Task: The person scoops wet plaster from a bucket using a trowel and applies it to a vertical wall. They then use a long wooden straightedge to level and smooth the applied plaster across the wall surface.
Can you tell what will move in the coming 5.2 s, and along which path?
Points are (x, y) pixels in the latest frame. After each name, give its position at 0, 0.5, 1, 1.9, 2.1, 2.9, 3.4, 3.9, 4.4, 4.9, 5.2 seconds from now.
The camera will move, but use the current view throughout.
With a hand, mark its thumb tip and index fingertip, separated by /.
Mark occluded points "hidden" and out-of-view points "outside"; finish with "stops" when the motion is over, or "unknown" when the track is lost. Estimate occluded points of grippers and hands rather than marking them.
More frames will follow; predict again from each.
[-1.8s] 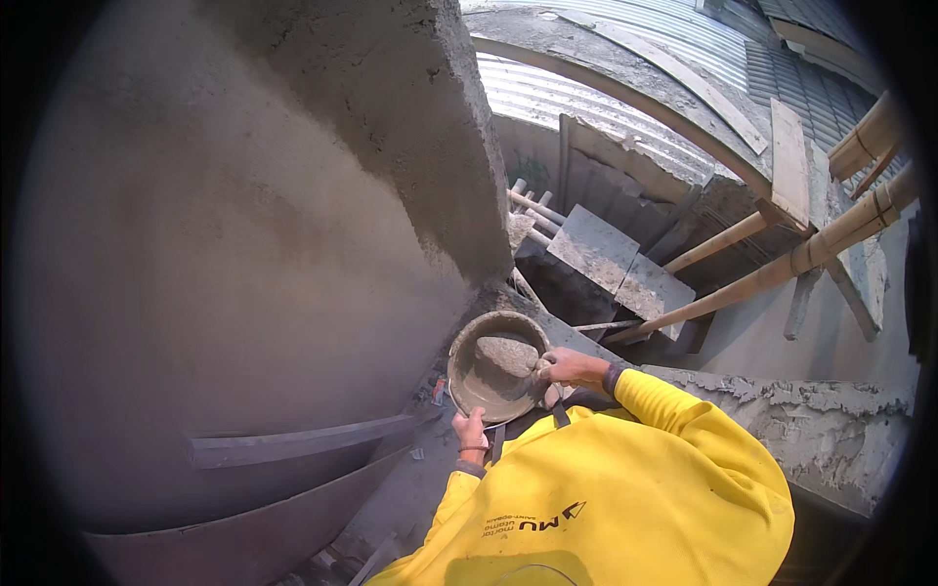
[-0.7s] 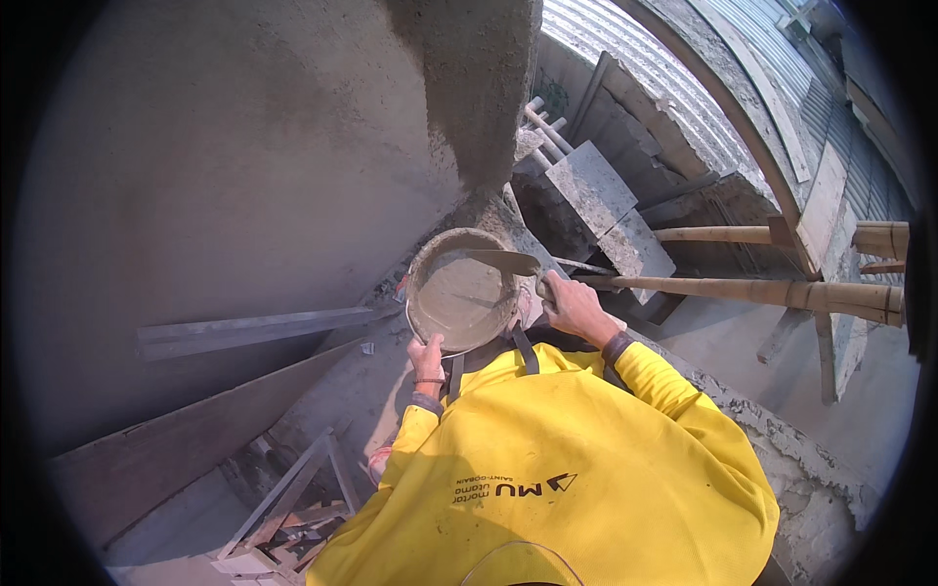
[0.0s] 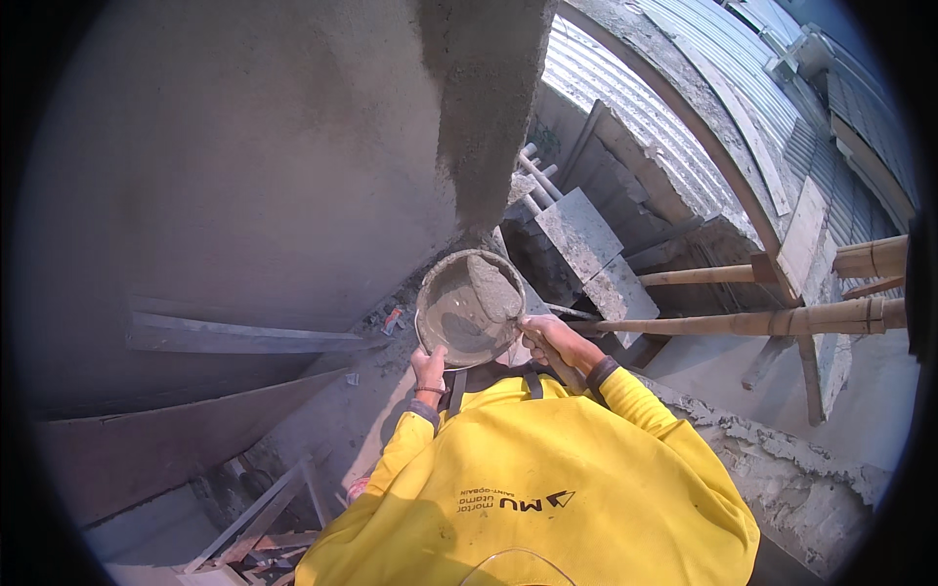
round plaster bucket: (469, 308) (446, 300) (447, 307) (452, 302) (444, 305) (450, 313) (451, 303) (433, 310) (416, 330) (441, 314) (458, 310)
wooden-handled trowel: (513, 315) (779, 219) (503, 290) (632, 203) (761, 179) (481, 304) (557, 247) (546, 89) (510, 153) (471, 310) (476, 331)
left hand: (443, 348)/(438, 336) (423, 341)/(413, 327) (427, 349)/(417, 340) (427, 338)/(419, 325) (421, 344)/(411, 331) (431, 354)/(420, 345) (426, 340)/(419, 330) (414, 351)/(404, 339) (407, 373)/(392, 364) (430, 358)/(421, 348) (440, 353)/(431, 345)
right hand: (523, 322)/(513, 334) (710, 179)/(750, 189) (517, 328)/(519, 309) (607, 237)/(606, 209) (694, 139)/(733, 141) (489, 316)/(492, 306) (560, 274)/(543, 267) (536, 136)/(563, 109) (483, 180)/(498, 170) (477, 311)/(478, 302) (493, 336)/(498, 341)

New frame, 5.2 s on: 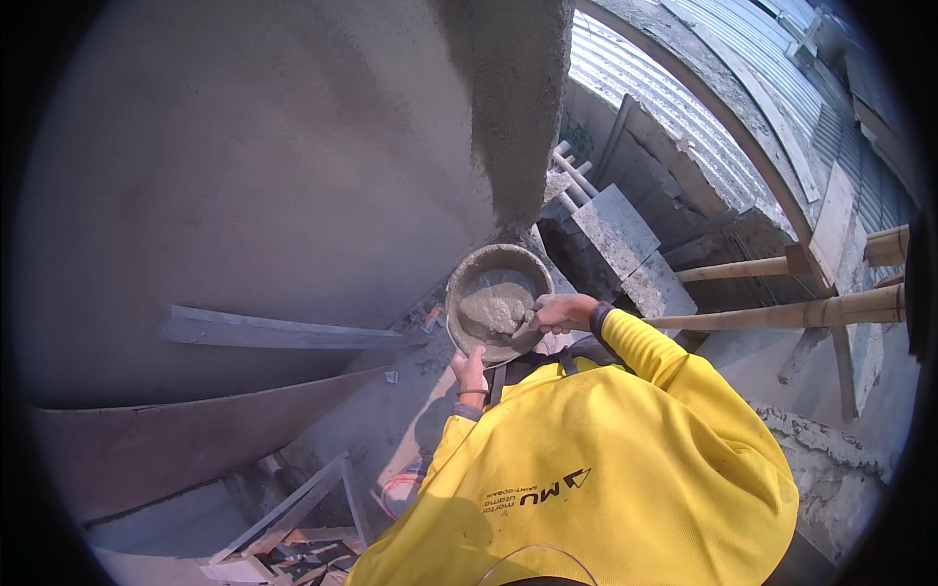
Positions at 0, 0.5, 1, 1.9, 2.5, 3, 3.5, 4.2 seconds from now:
round plaster bucket: (498, 303) (476, 298) (464, 331) (461, 354) (397, 376) (424, 365) (464, 331) (437, 334)
wooden-handled trowel: (516, 322) (722, 172) (574, 216) (475, 363) (804, 275) (529, 282) (487, 330) (818, 207)
left hand: (481, 345)/(472, 338) (464, 341)/(451, 328) (458, 378)/(441, 366) (448, 402)/(442, 391) (384, 417)/(374, 403) (416, 407)/(402, 393) (432, 367)/(429, 353) (413, 373)/(402, 353)
right hand: (533, 327)/(539, 332) (677, 191)/(701, 162) (590, 249)/(587, 224) (487, 367)/(496, 372) (698, 234)/(778, 225) (549, 332)/(547, 307) (503, 341)/(511, 339) (735, 159)/(779, 171)

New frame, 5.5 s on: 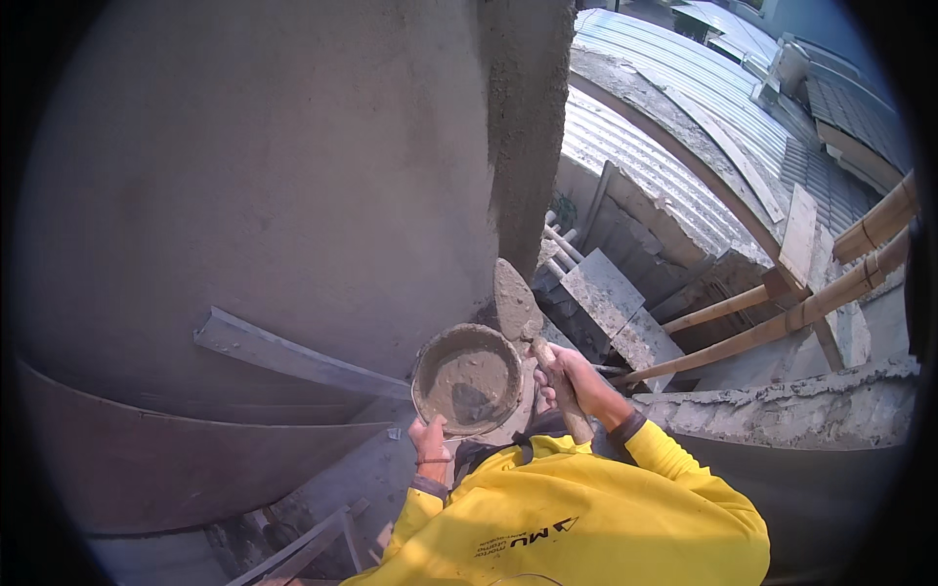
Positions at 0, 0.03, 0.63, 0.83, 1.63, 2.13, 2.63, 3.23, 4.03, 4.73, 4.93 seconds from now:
round plaster bucket: (466, 379) (464, 381) (441, 393) (451, 394) (468, 385) (456, 403) (468, 387) (471, 374) (429, 402) (477, 382) (479, 370)
wooden-handled trowel: (529, 334) (540, 314) (553, 88) (524, 338) (523, 353) (780, 124) (529, 360) (506, 370) (579, 173) (514, 382) (520, 379)
left hand: (443, 418)/(436, 402) (440, 420)/(433, 401) (430, 431)/(418, 416) (433, 432)/(425, 419) (452, 427)/(449, 419) (446, 439)/(434, 425) (452, 419)/(447, 412) (448, 409)/(449, 404) (416, 437)/(397, 430) (454, 409)/(453, 407) (457, 407)/(458, 405)
right hand: (548, 367)/(532, 354) (558, 358)/(534, 333) (574, 150)/(571, 102) (548, 380)/(545, 356) (544, 373)/(525, 374) (702, 97)/(750, 110) (543, 385)/(547, 368) (521, 367)/(517, 385) (595, 214)/(588, 182) (518, 386)/(524, 385) (531, 388)/(532, 392)

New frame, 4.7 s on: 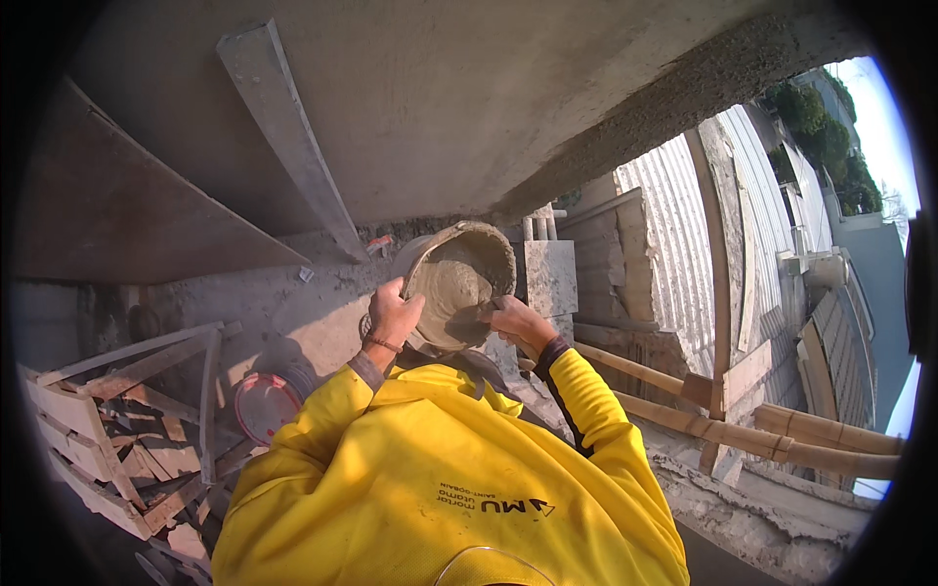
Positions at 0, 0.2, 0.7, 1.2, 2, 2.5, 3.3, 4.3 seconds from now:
round plaster bucket: (456, 286) (460, 275) (402, 267) (402, 271) (448, 284) (408, 276) (439, 289) (397, 277)
wooden-handled trowel: (482, 308) (501, 311) (832, 324) (565, 261) (496, 303) (846, 330) (489, 289) (864, 328)
left hand: (417, 297)/(415, 293) (417, 296)/(417, 295) (371, 295)/(361, 277) (369, 304)/(356, 286) (406, 310)/(406, 301) (375, 306)/(365, 284) (402, 304)/(399, 301) (368, 298)/(358, 286)
right hand: (486, 314)/(487, 316) (507, 325)/(501, 329) (808, 288)/(827, 298) (557, 301)/(569, 276) (511, 319)/(498, 323) (831, 269)/(844, 305) (488, 319)/(491, 310) (861, 256)/(868, 297)

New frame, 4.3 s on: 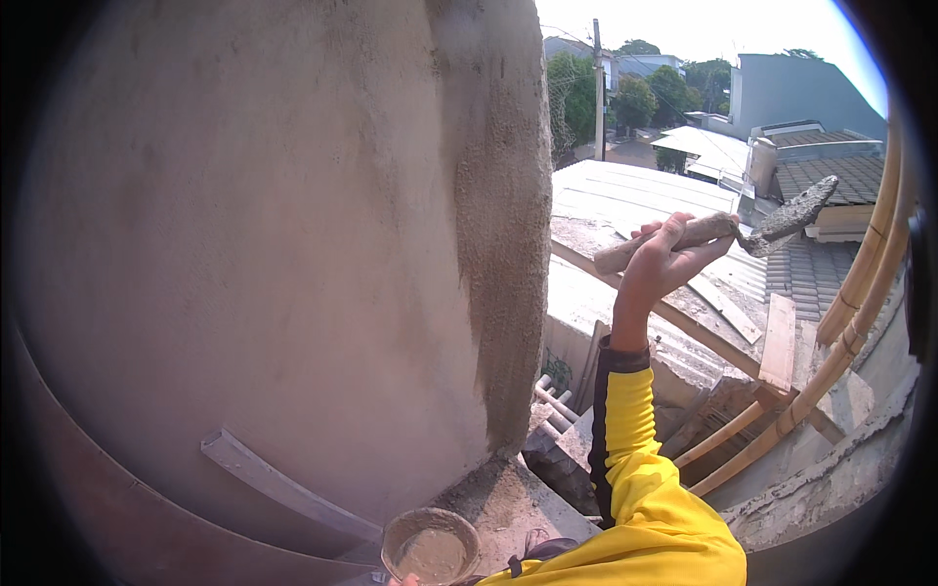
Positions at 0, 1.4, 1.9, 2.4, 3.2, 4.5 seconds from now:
round plaster bucket: (431, 549) (434, 549) (413, 556) (435, 551) (433, 531) (450, 544)
wooden-handled trowel: (750, 242) (567, 411) (700, 134) (488, 519) (499, 461) (491, 545)
left hand: (416, 573)/(406, 568) (411, 572)/(405, 561) (406, 579)/(395, 575) (414, 571)/(410, 573) (418, 559)/(411, 548) (423, 563)/(421, 559)
right hand: (676, 219)/(726, 218) (575, 452)/(554, 421) (639, 143)/(677, 121) (502, 534)/(510, 528) (521, 493)/(497, 478) (495, 547)/(500, 537)

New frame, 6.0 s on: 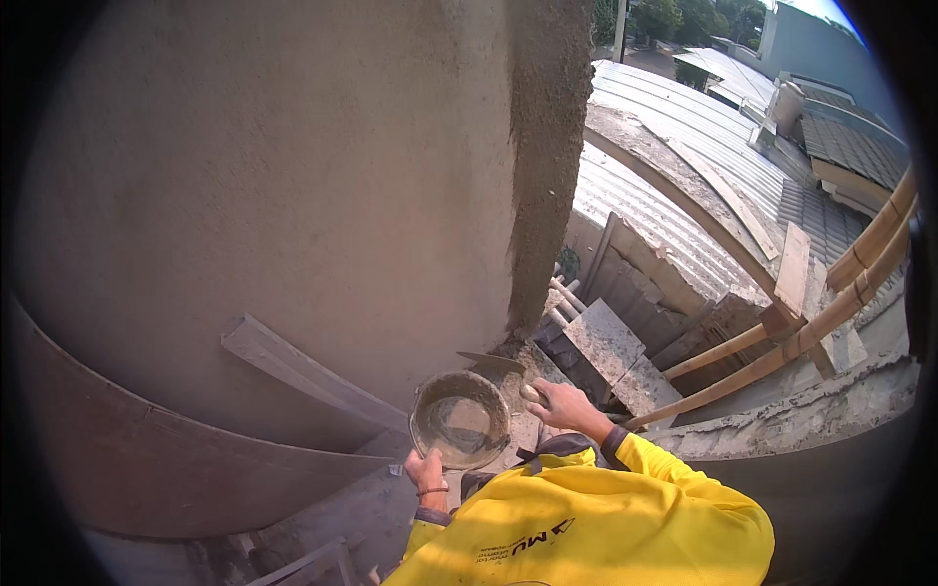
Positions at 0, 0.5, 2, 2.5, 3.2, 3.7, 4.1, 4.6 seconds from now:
round plaster bucket: (460, 420) (472, 413) (460, 417) (464, 394) (429, 402) (466, 409) (476, 429) (463, 407)
wooden-handled trowel: (516, 371) (503, 422) (490, 417) (501, 406) outside (526, 390) (504, 445) (562, 294)
left hand: (435, 449)/(431, 439) (438, 440)/(436, 431) (427, 434)/(422, 428) (437, 421)/(434, 416) (428, 416)/(423, 413) (439, 437)/(438, 432) stops
right hand: (531, 408)/(535, 389) (517, 429)/(517, 436) (494, 428)/(501, 416) (515, 413)/(500, 422) outside (542, 424)/(544, 407) (518, 449)/(525, 449) (581, 343)/(556, 317)

